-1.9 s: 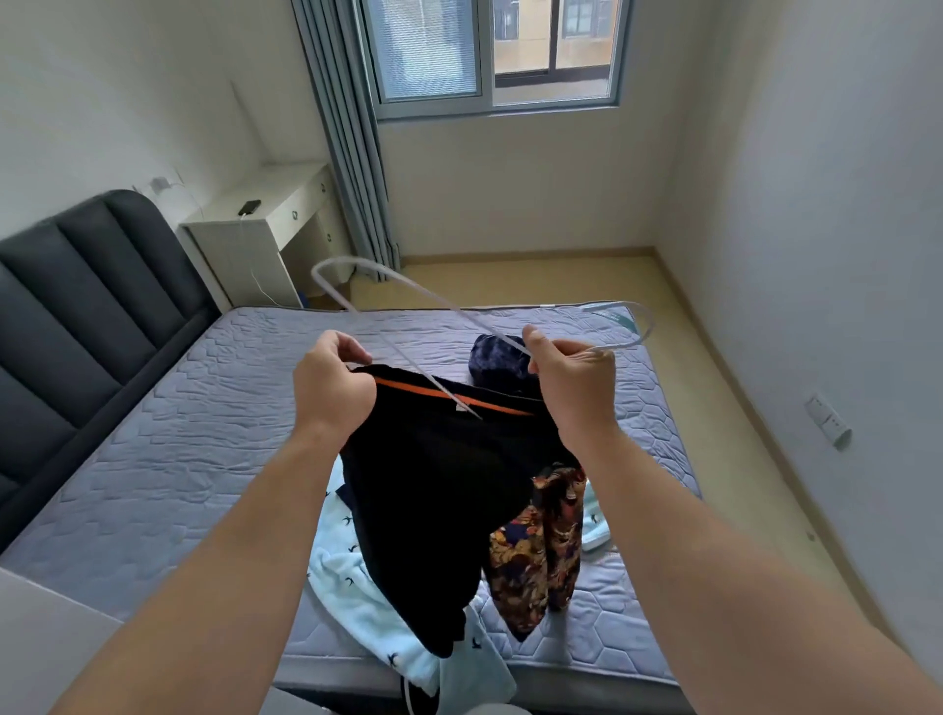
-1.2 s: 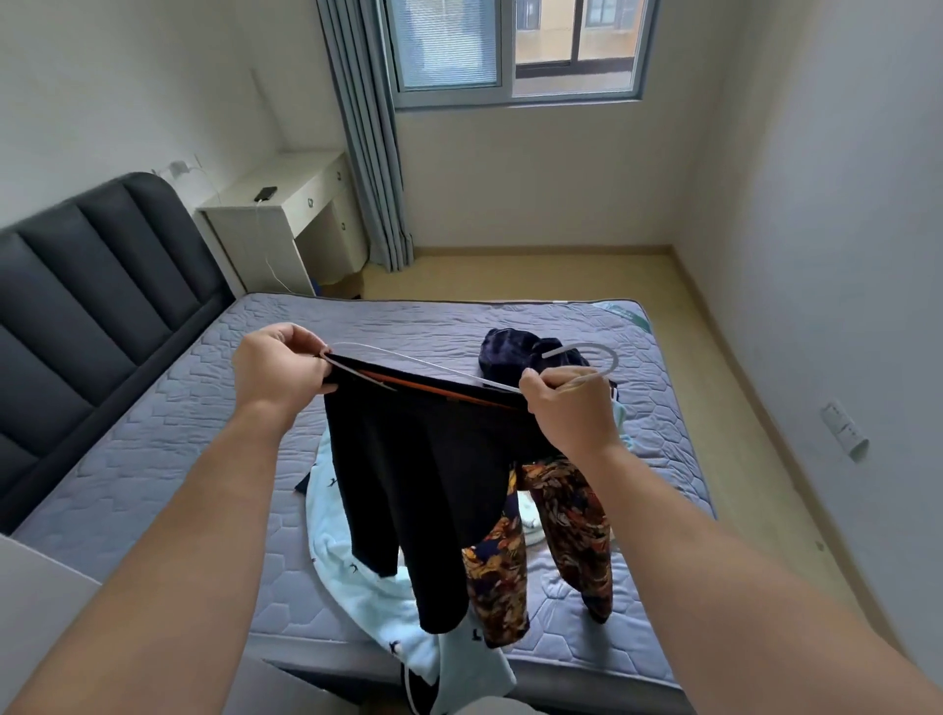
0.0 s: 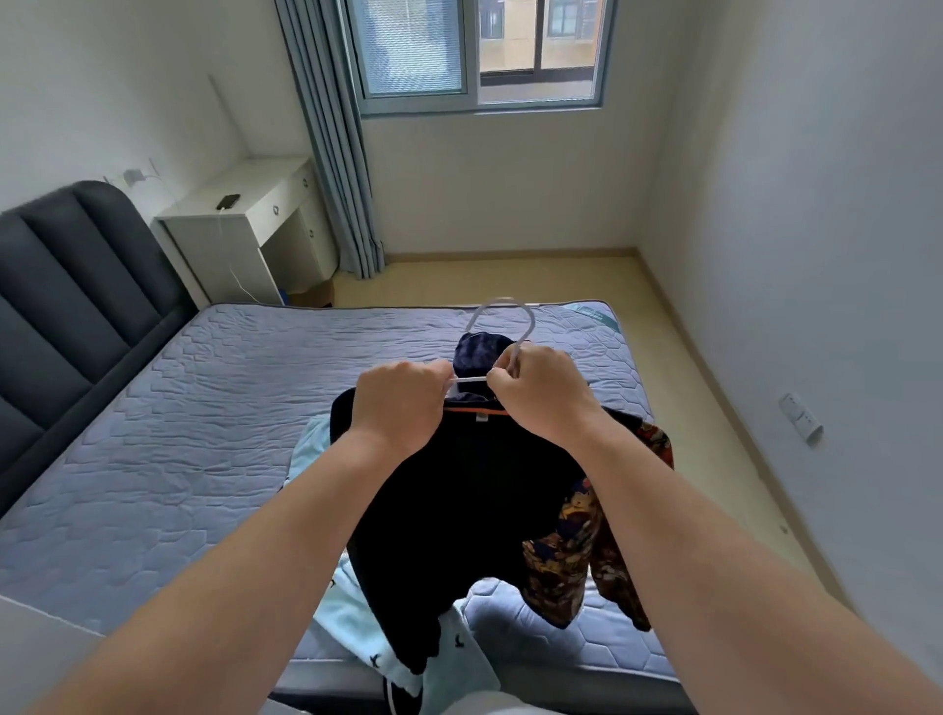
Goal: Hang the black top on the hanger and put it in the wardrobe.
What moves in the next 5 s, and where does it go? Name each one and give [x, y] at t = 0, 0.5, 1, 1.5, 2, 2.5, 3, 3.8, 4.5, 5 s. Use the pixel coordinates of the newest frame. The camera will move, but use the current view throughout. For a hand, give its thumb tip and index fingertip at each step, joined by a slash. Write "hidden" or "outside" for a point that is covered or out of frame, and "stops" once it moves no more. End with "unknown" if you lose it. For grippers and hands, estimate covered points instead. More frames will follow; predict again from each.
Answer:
black top with patterned sleeve: [471, 494] [462, 477] [481, 484] [572, 520] [822, 602] outside hidden hidden hidden hidden
white wire hanger: [483, 386] [493, 364] [481, 358] [635, 394] outside outside hidden hidden hidden hidden
left hand: [447, 370]/[439, 378] [427, 349]/[437, 353] [412, 361]/[422, 371] [609, 367]/[582, 384] outside/[887, 458] outside unknown
right hand: [499, 373]/[497, 385] [555, 389]/[559, 397] [563, 370]/[576, 387] [681, 403]/[691, 424] outside outside unknown

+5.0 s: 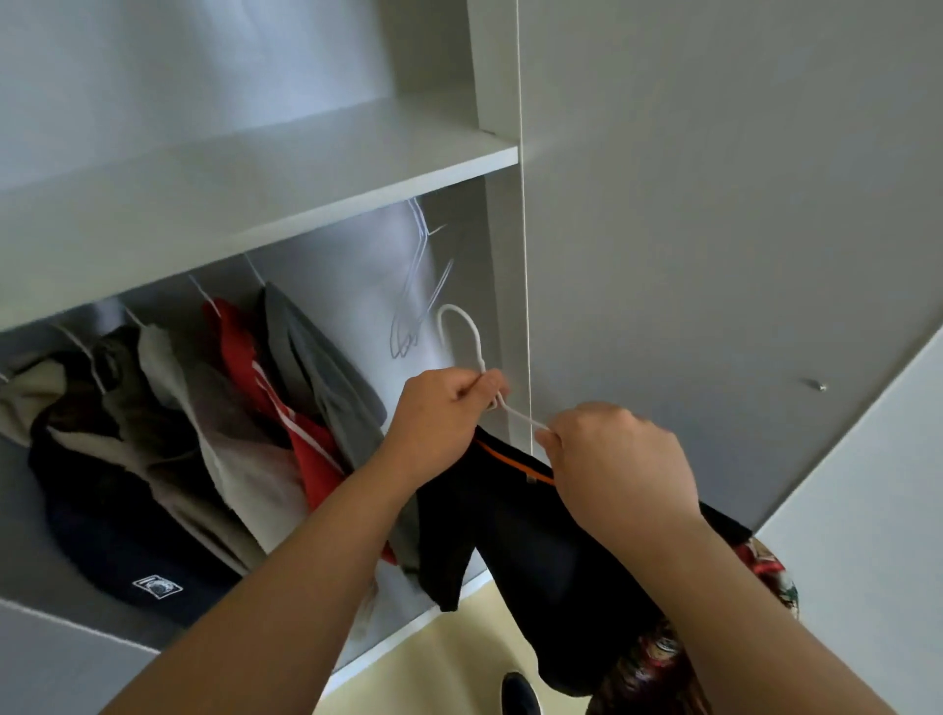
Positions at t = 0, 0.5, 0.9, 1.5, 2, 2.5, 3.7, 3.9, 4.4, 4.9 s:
black top with patterned sleeve: [545, 568] [463, 477] [422, 456] [369, 408] [341, 338] [333, 348] [382, 409] stops
white wire hanger: [501, 405] [433, 347] [382, 339] [345, 299] [327, 278] [319, 283] [322, 275] stops
white wire hanger: [417, 273] [417, 273] [417, 273] [417, 273] [417, 273] [417, 273] [421, 291] [428, 284] [436, 264] [443, 270]
left hand: [497, 370]/[509, 399] [430, 320]/[436, 345] [378, 315]/[386, 337] [340, 261]/[351, 280] [321, 250]/[323, 251] [317, 276]/[326, 275] [417, 308]/[419, 311] [432, 307]/[436, 306] [456, 280]/[451, 288] [444, 250]/[445, 262]
right hand: [549, 432]/[579, 460] [470, 373]/[471, 391] [407, 367]/[395, 356] [346, 341]/[369, 354] [353, 327]/[350, 330] [352, 323]/[344, 327] [434, 341]/[439, 335] [446, 331]/[452, 331] [470, 330]/[472, 323] [483, 330]/[485, 325]

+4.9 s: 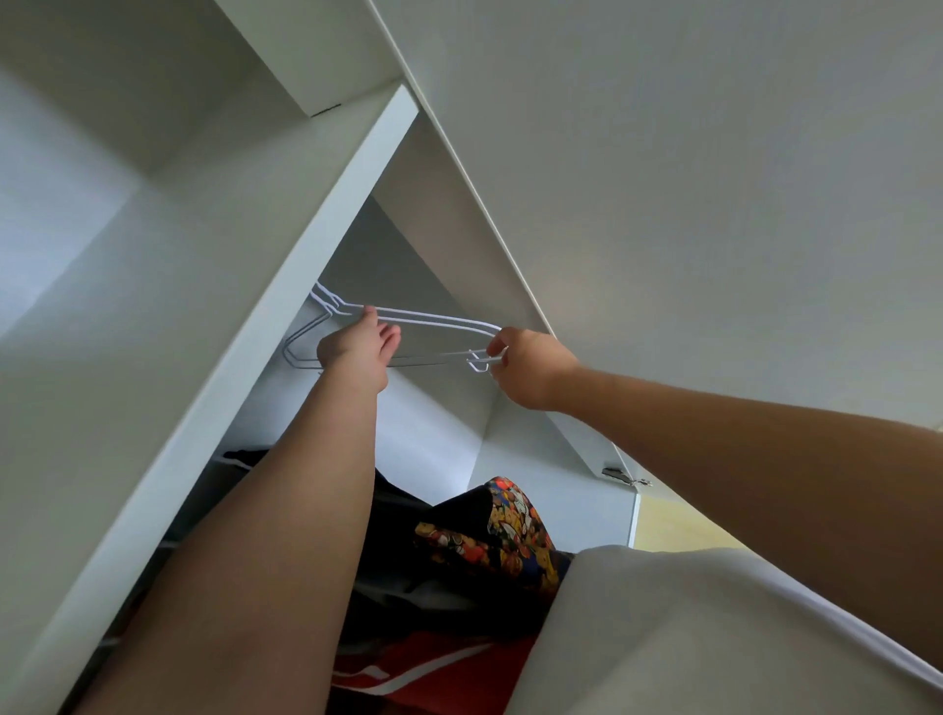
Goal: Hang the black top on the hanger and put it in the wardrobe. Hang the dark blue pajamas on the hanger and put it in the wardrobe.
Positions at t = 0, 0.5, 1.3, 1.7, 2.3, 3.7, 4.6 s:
white wire hanger: [386, 333] [397, 327] [458, 398] [583, 452] outside hidden hidden
left hand: [370, 310]/[381, 323] [340, 344]/[367, 325] [448, 361]/[467, 374] [553, 401]/[605, 415] outside unknown
right hand: [498, 362]/[491, 355] [497, 343]/[501, 327] [630, 417]/[636, 437] [807, 468]/[794, 483] outside unknown

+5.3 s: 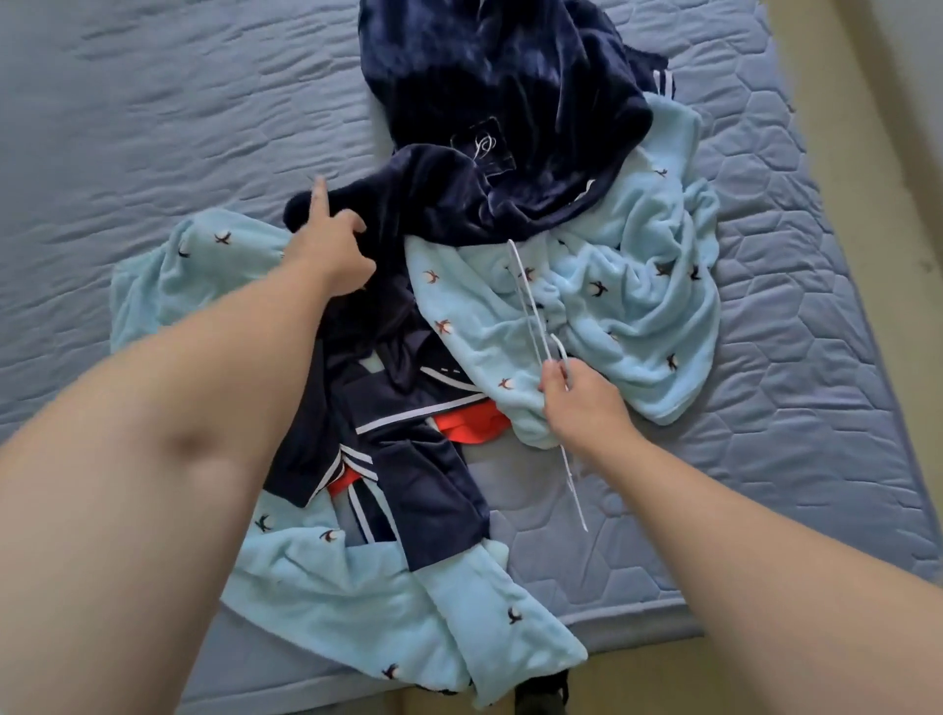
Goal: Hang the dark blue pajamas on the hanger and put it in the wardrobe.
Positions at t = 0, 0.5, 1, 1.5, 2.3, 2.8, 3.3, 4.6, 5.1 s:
white wire hanger: [548, 376] [537, 379] [535, 416] [509, 502] outside hidden hidden hidden hidden
dark blue velvet pajama top: [494, 125] [488, 190] [478, 259] [469, 305] [479, 325] outside hidden hidden hidden
left hand: [368, 268]/[362, 235] [461, 359]/[453, 341] [473, 533]/[464, 515] [449, 388]/[457, 391] outside unknown
right hand: [551, 360]/[546, 391] [528, 372]/[521, 385] [481, 387]/[505, 392] [494, 472]/[499, 476] [628, 543]/[567, 545] unknown

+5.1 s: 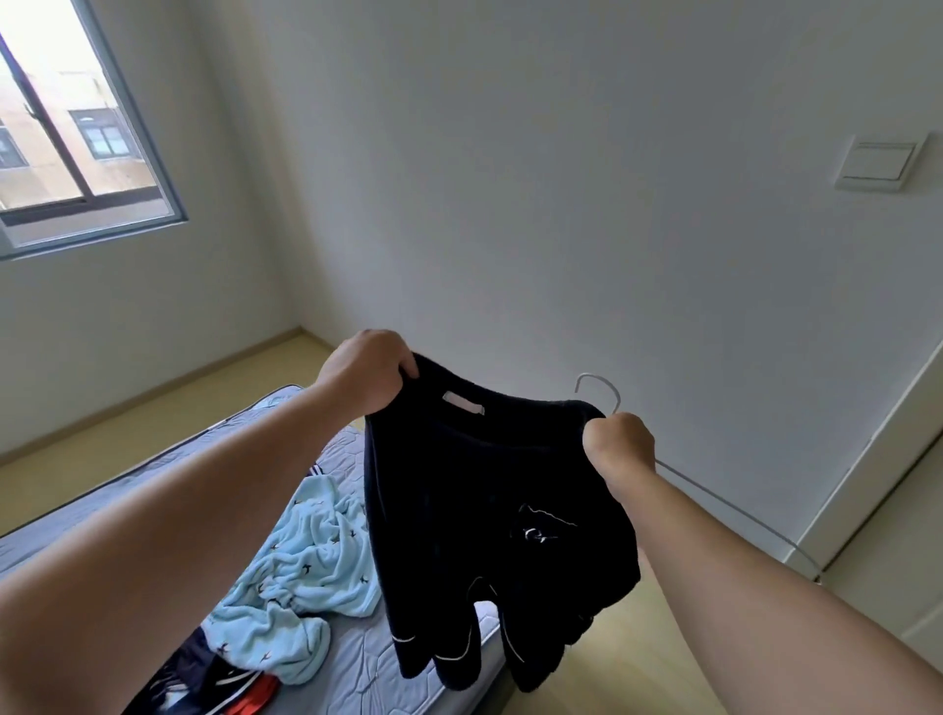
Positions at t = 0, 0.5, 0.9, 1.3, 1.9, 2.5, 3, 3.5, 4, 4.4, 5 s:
white wire hanger: [648, 472] [542, 431] [487, 383] [425, 403] [484, 421] [545, 407] [675, 404] [777, 428] outside outside outside
dark blue velvet pajama top: [494, 516] [420, 551] [401, 581] [403, 574] [422, 501] [497, 474] [617, 504] [706, 549] [870, 639] outside outside
left hand: [376, 368]/[420, 370] [379, 406]/[403, 413] [341, 437]/[389, 421] [335, 432]/[397, 405] [303, 390]/[360, 367] [499, 389]/[503, 401] [614, 348]/[634, 345] [695, 357]/[733, 366] outside/[887, 472] outside outside
right hand: [605, 439]/[596, 439] [584, 410]/[576, 408] [520, 406]/[533, 397] [471, 412]/[470, 405] [482, 390]/[481, 401] [554, 362]/[543, 365] [760, 459]/[766, 414] outside/[880, 490] outside outside outside

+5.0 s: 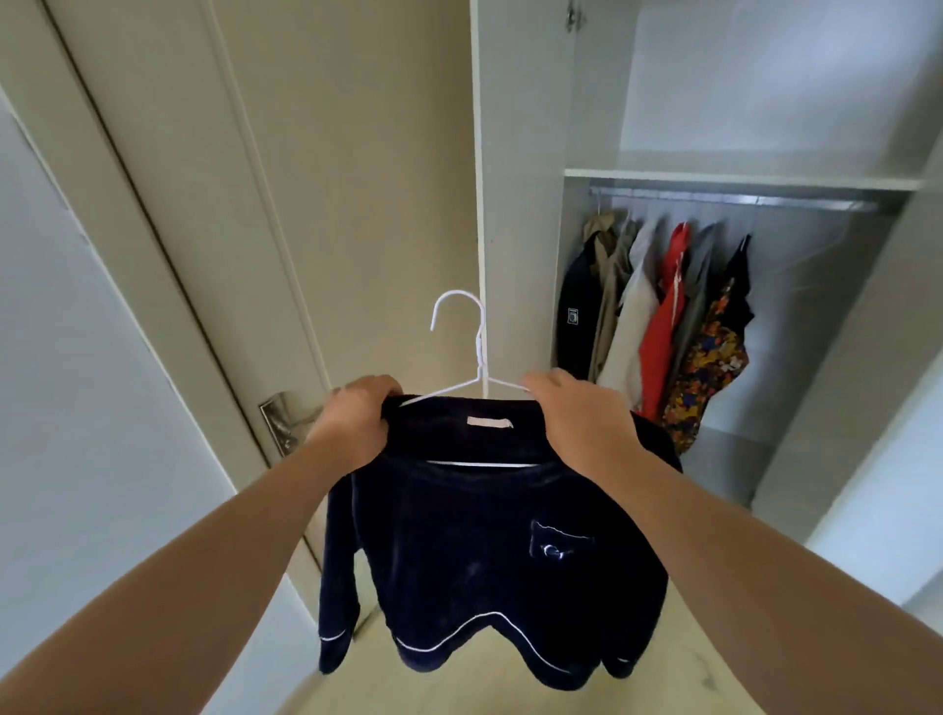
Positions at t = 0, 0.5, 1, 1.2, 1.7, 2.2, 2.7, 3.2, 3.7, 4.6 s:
white wire hanger: [483, 419] [570, 424] [693, 407] [723, 388] [753, 347] [762, 306] [790, 312] [804, 301] [817, 296] [791, 269]
white wire hanger: [840, 243] [840, 243] [840, 243] [840, 243] [840, 243] [840, 243] [840, 243] [840, 243] [805, 249] [739, 243]
dark blue velvet pajama top: [494, 538] [567, 533] [663, 518] [702, 490] [737, 409] [735, 356] [763, 361] [779, 341] [781, 332] [762, 334]
left hand: [377, 419]/[400, 399] [522, 388]/[511, 403] [661, 363]/[661, 376] [701, 347]/[690, 364] [746, 324]/[745, 327] [787, 276]/[780, 288] [820, 279]/[809, 292] [794, 264]/[789, 262] [811, 258]/[816, 260] [728, 253]/[742, 250]
right hand: [559, 408]/[532, 387] [635, 422]/[611, 398] [751, 413]/[736, 402] [778, 391]/[765, 381] [794, 352]/[783, 341] [793, 320]/[786, 309] [803, 309]/[806, 315] [813, 305]/[814, 310] [826, 297]/[828, 303] [802, 270]/[802, 277]

